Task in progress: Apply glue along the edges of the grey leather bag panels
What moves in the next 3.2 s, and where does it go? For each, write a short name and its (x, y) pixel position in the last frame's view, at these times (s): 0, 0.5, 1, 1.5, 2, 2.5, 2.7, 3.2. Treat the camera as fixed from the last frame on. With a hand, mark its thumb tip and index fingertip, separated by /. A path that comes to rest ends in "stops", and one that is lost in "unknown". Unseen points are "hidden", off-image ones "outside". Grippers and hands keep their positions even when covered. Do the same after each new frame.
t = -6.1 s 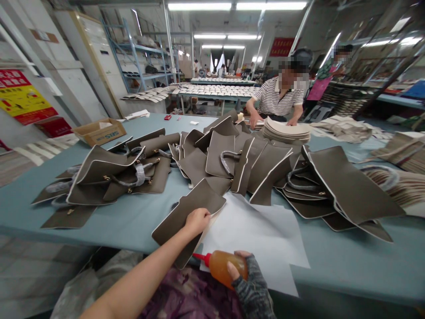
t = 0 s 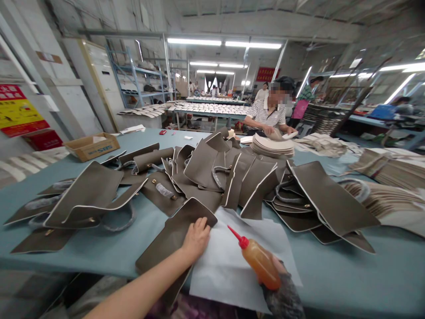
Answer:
glue bottle with red nozzle: (259, 261) (250, 256) (242, 247) (234, 239) (231, 247) (228, 262) (226, 267) (221, 280)
right hand: (268, 252)/(261, 254) (259, 248)/(262, 249) (249, 242)/(254, 241) (239, 237)/(244, 231) (237, 243)/(242, 240) (233, 256)/(239, 252) (233, 259)/(238, 256) (228, 269)/(233, 266)

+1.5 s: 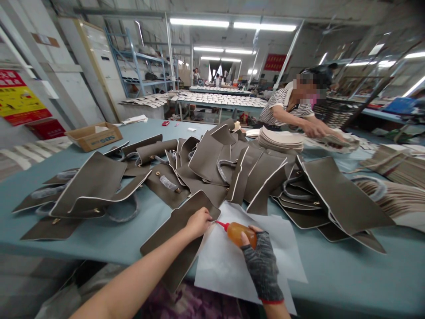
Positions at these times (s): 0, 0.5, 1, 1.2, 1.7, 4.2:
glue bottle with red nozzle: (240, 235) (238, 243) (234, 258) (233, 262) (228, 275) (257, 245)
right hand: (246, 234)/(251, 227) (245, 239)/(249, 236) (241, 252)/(245, 248) (240, 255)/(244, 252) (235, 265)/(239, 261) (263, 244)/(250, 239)

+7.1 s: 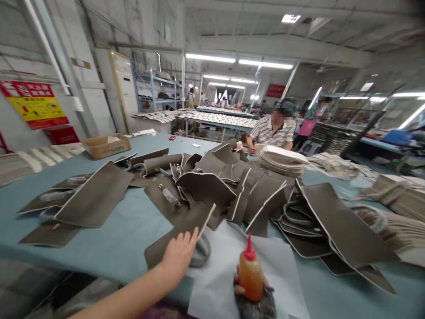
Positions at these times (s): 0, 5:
grey leather bag panel: (181, 236) (194, 245)
left hand: (183, 245)/(195, 227) (225, 240)/(221, 244)

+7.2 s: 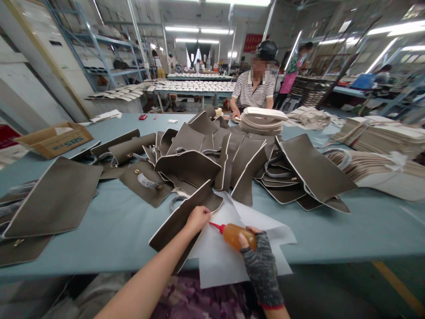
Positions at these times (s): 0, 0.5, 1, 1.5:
glue bottle with red nozzle: (238, 237) (230, 254) (225, 267) (238, 269)
right hand: (243, 235)/(248, 229) (237, 251)/(242, 245) (233, 264)/(238, 256) (247, 256)/(246, 253)

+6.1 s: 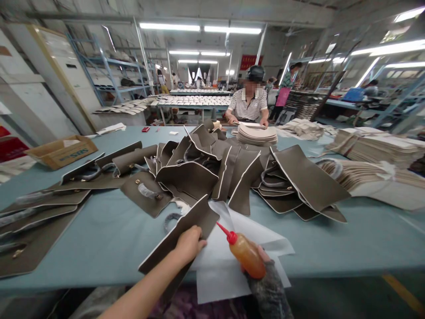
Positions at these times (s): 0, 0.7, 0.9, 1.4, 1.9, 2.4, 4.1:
glue bottle with red nozzle: (246, 254) (241, 244) (240, 239) (238, 240) (236, 244) (231, 260) (260, 256)
right hand: (260, 248)/(256, 245) (247, 240)/(253, 237) (246, 237)/(252, 232) (243, 237)/(249, 232) (242, 241)/(248, 237) (237, 254)/(243, 250) (267, 256)/(253, 247)

